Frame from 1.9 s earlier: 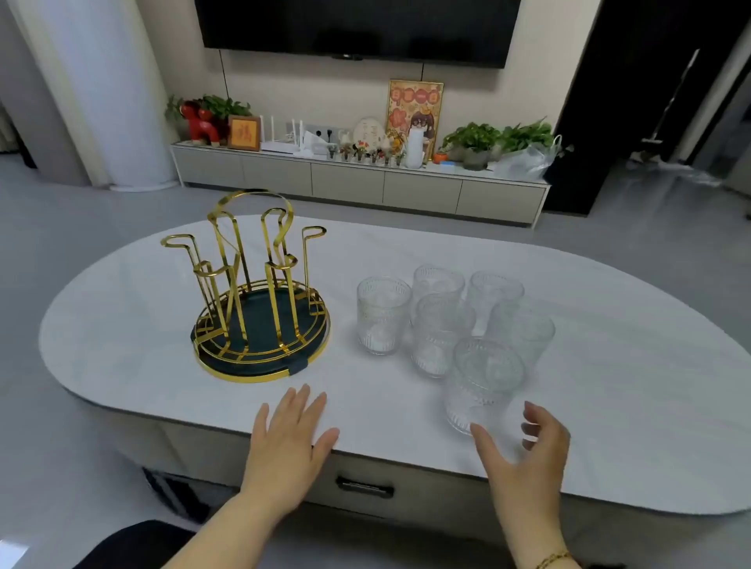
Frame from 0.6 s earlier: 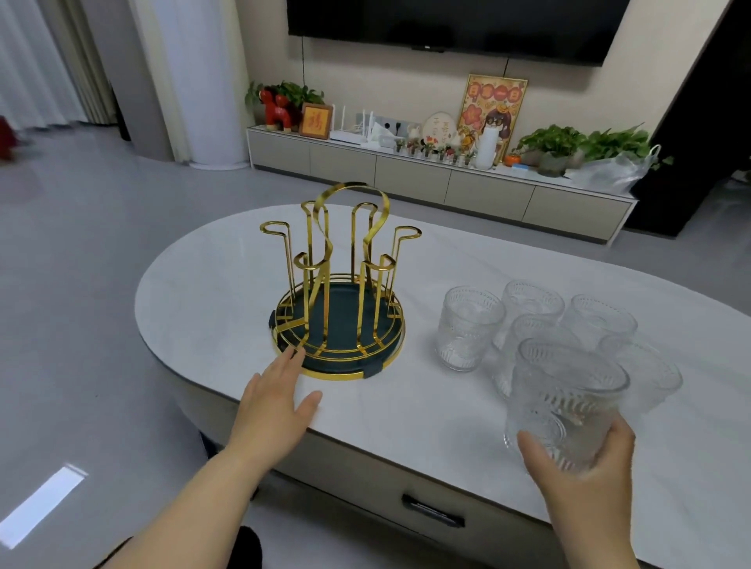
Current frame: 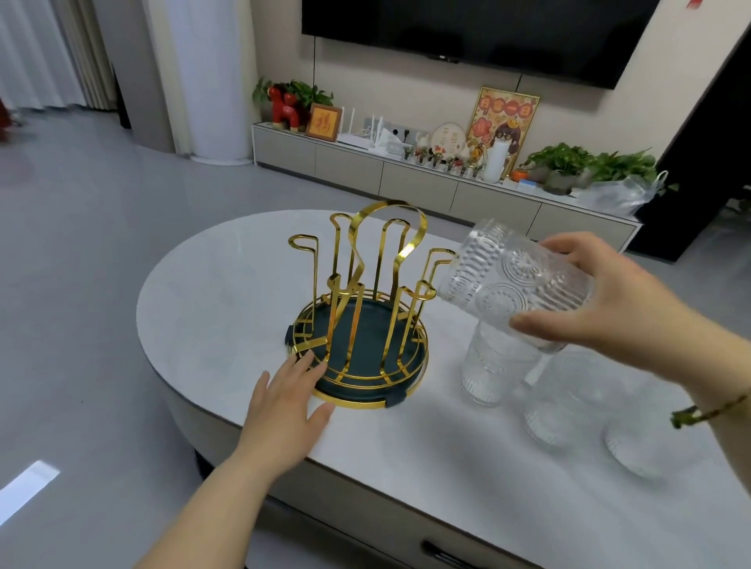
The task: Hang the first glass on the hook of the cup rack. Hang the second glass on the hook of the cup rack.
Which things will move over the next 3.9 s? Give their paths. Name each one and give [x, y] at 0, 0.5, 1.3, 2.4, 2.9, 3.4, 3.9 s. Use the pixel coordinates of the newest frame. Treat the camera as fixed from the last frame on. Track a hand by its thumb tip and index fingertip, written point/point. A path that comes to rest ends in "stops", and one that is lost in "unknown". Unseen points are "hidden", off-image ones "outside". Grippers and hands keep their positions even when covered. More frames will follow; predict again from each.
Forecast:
clear embossed glass: [514, 284] [456, 293] [412, 321] [398, 324] stops
clear embossed glass: [571, 401] [571, 401] [571, 401] [571, 401] [577, 397] [582, 330] [508, 241]
left hand: [330, 387]/[324, 345] [326, 389]/[325, 344] [333, 393]/[325, 345] [428, 466]/[431, 415] [408, 439]/[410, 400] [366, 407]/[353, 352] [331, 395]/[322, 353]
right hand: [501, 329]/[524, 247] [447, 315]/[457, 247] [385, 316]/[396, 256] [538, 438]/[600, 411] [523, 410]/[587, 397] [554, 353]/[592, 315] [497, 252]/[529, 202]

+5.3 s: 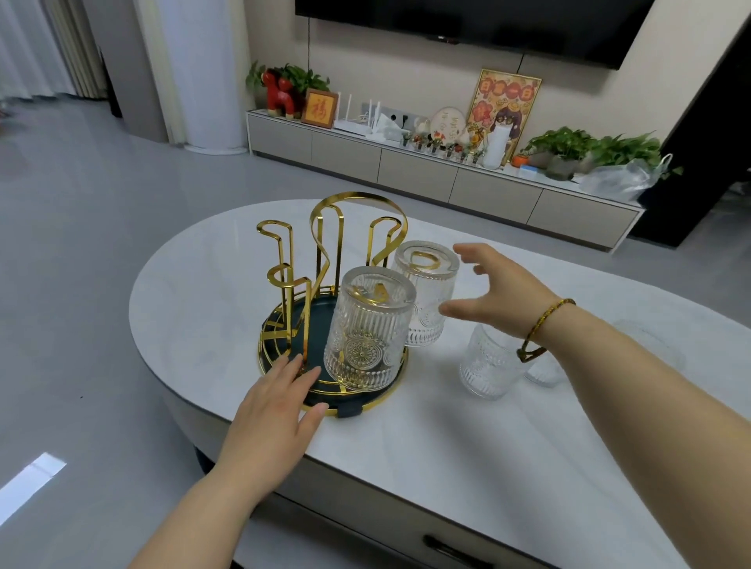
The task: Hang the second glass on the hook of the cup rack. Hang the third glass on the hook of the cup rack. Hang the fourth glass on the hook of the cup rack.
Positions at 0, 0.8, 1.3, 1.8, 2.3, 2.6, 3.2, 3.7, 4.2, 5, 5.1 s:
clear embossed glass: [493, 361] [497, 352] [495, 351] [522, 260] [441, 190] [381, 211] [371, 240] stops
left hand: [324, 390]/[317, 347] [409, 471]/[400, 414] [402, 466]/[394, 410] [316, 329]/[319, 285] [313, 294]/[312, 286] [298, 284]/[306, 278] [294, 283]/[304, 267] [294, 279]/[302, 252] [416, 438]/[425, 419] [441, 436]/[428, 394] [442, 438]/[428, 394]
right hand: [435, 303]/[447, 240] [463, 387]/[514, 351] [462, 371]/[509, 349] [512, 283]/[541, 247] [428, 181]/[464, 135] [368, 197]/[384, 158] [346, 218]/[357, 203] [427, 195]/[417, 194] [540, 365]/[529, 351] [518, 357]/[588, 344] [517, 353]/[589, 343]

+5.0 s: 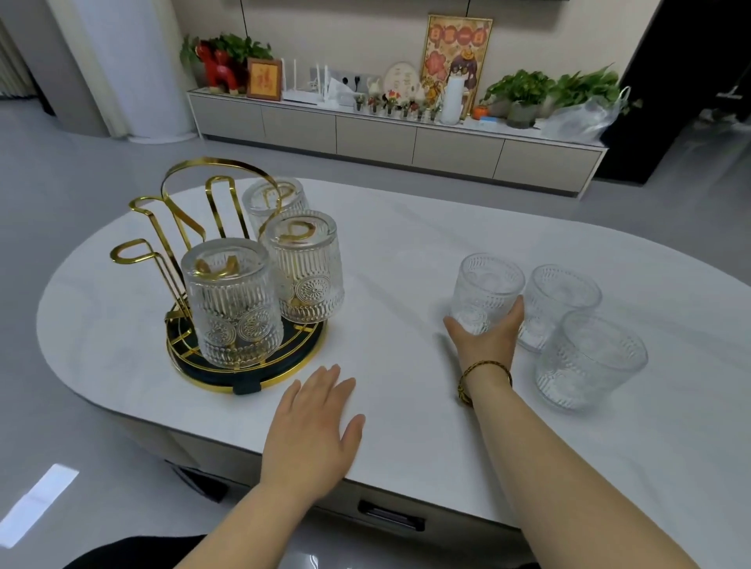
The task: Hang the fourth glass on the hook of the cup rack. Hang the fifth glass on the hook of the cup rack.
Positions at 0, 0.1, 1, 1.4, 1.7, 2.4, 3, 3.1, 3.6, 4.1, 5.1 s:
clear embossed glass: [486, 293] [485, 292] [434, 210] [309, 103] [222, 101] [221, 211] [220, 211] [222, 204] stops
left hand: [361, 404]/[352, 364] [360, 406]/[352, 364] [220, 346]/[234, 344] [151, 284]/[145, 236] [131, 264]/[119, 224] [125, 260]/[122, 218] [127, 256]/[119, 214] [129, 255]/[136, 217] [203, 314]/[226, 285] [370, 411]/[380, 391] [388, 442]/[387, 416]
right hand: [445, 315]/[516, 293] [445, 311]/[517, 291] [416, 239]/[444, 207] [302, 118]/[352, 60] [208, 95]/[235, 39] [197, 194]/[211, 175] [176, 162]/[202, 156] [186, 152]/[210, 149] [309, 148]/[312, 144] [523, 342]/[509, 323] [536, 370]/[611, 362]

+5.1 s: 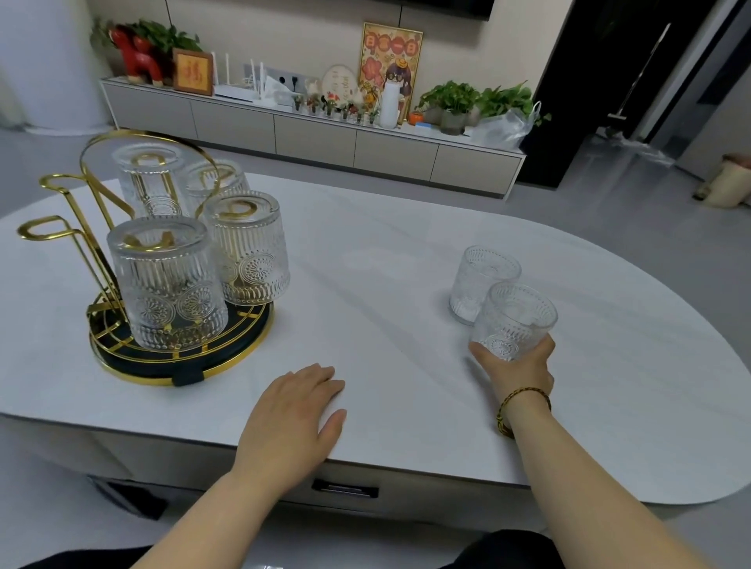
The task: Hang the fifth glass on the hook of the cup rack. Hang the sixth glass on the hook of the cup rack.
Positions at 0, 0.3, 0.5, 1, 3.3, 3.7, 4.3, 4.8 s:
clear embossed glass: [510, 325] [511, 326] [495, 320] [353, 151] [74, 223] [77, 225] [77, 218] [77, 218]
left hand: [340, 416]/[337, 394] [337, 388]/[341, 360] [294, 353]/[299, 335] [68, 325]/[51, 281] [137, 385]/[131, 326] [135, 382]/[130, 324] [162, 373]/[173, 345] [306, 412]/[307, 363]
right hand: [471, 339]/[532, 327] [471, 345]/[523, 328] [455, 346]/[504, 312] [315, 193]/[362, 106] [51, 220]/[49, 163] [46, 223]/[42, 161] [180, 171]/[205, 131] [455, 310]/[452, 301]

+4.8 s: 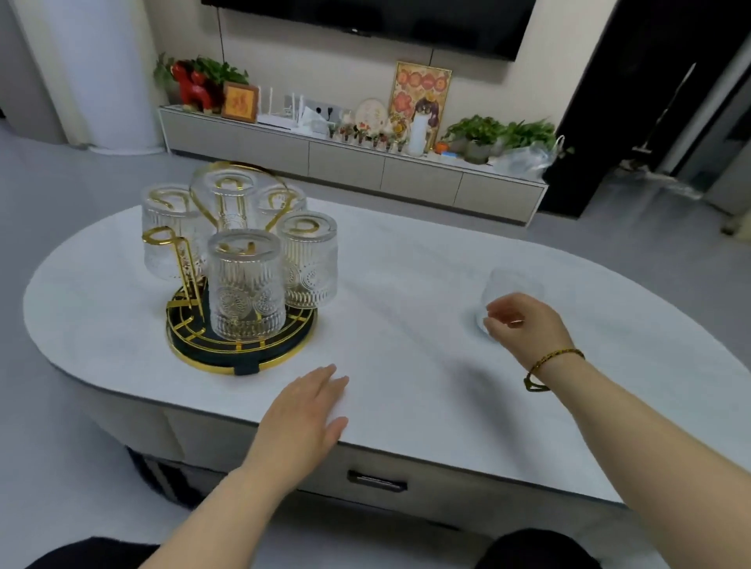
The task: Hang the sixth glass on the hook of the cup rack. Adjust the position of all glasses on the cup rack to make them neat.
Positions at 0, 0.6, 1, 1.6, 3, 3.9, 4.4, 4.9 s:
clear embossed glass: [508, 300] [508, 300] [507, 302] [450, 245] [142, 247] [160, 268] stops
left hand: [348, 404]/[349, 361] [368, 394]/[359, 362] [372, 391]/[363, 358] [235, 384]/[244, 357] [217, 387]/[203, 336] [222, 386]/[211, 334] [249, 385]/[237, 335] [253, 382]/[243, 333]
right hand: [483, 321]/[480, 313] [474, 332]/[530, 310] [478, 316]/[521, 311] [425, 268]/[446, 245] [118, 248]/[124, 185] [181, 206]/[169, 194] [224, 275]/[241, 210] [200, 280]/[231, 203]

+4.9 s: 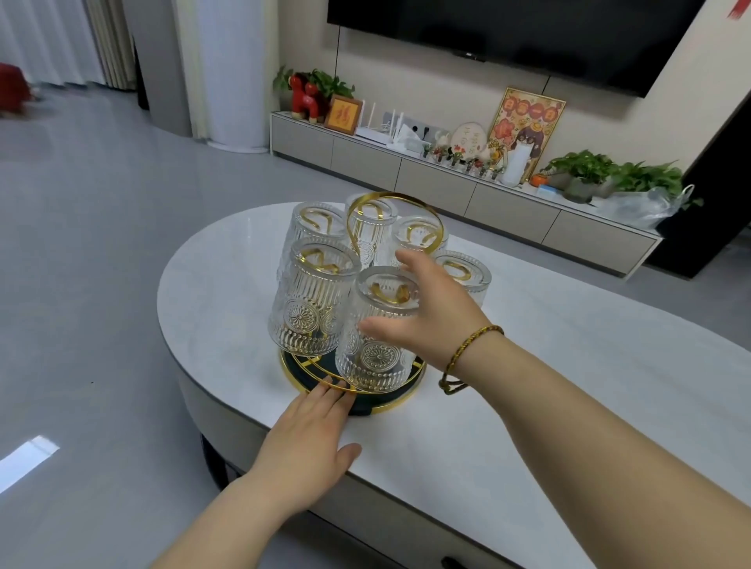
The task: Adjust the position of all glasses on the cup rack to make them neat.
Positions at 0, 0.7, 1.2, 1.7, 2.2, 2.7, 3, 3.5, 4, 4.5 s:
clear embossed glass: [462, 287] [462, 287] [462, 287] [452, 303] [456, 304] [454, 301] [457, 294] stops
clear embossed glass: [418, 239] [418, 239] [418, 239] [418, 239] [418, 239] [418, 239] [418, 239] [418, 239] [415, 259] [423, 255]
left hand: [365, 428]/[359, 369] [365, 433]/[359, 370] [362, 431]/[354, 369] [344, 437]/[323, 366] [344, 450]/[325, 368] [336, 446]/[318, 367] [270, 416]/[278, 372] [380, 191]/[387, 152] [384, 202]/[402, 188] [390, 209]/[405, 176]
right hand: [352, 319]/[389, 237] [357, 337]/[380, 252] [418, 318]/[437, 253] [428, 300]/[468, 236] [432, 301]/[476, 237] [433, 297]/[467, 241] [476, 253]/[480, 217] [426, 229]/[438, 196] [398, 258]/[397, 204] [409, 250]/[403, 205]

